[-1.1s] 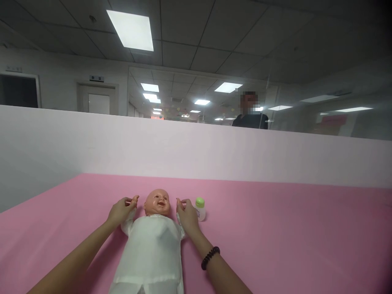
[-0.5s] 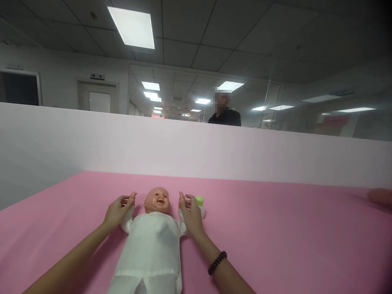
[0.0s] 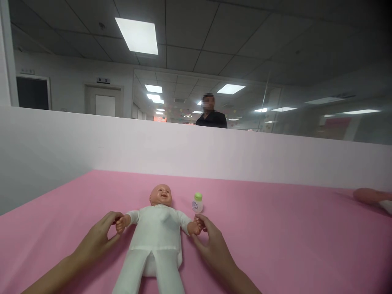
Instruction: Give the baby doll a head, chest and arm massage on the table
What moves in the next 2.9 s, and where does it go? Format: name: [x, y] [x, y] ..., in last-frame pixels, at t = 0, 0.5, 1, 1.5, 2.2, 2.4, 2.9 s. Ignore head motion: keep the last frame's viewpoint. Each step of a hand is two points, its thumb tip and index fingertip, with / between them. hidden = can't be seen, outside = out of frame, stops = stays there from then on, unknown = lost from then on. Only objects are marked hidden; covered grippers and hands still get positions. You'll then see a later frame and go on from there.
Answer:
left hand: [123, 228]/[123, 223] [119, 249]/[122, 255] [139, 193]/[136, 189] [143, 193]/[139, 201] [135, 190]/[132, 190] [127, 192]/[122, 188] [105, 213]/[104, 212]
right hand: [195, 232]/[194, 216] [201, 258]/[197, 256] [188, 194]/[191, 189] [179, 195]/[179, 200] [182, 192]/[182, 193] [189, 193]/[191, 191] [208, 210]/[211, 211]

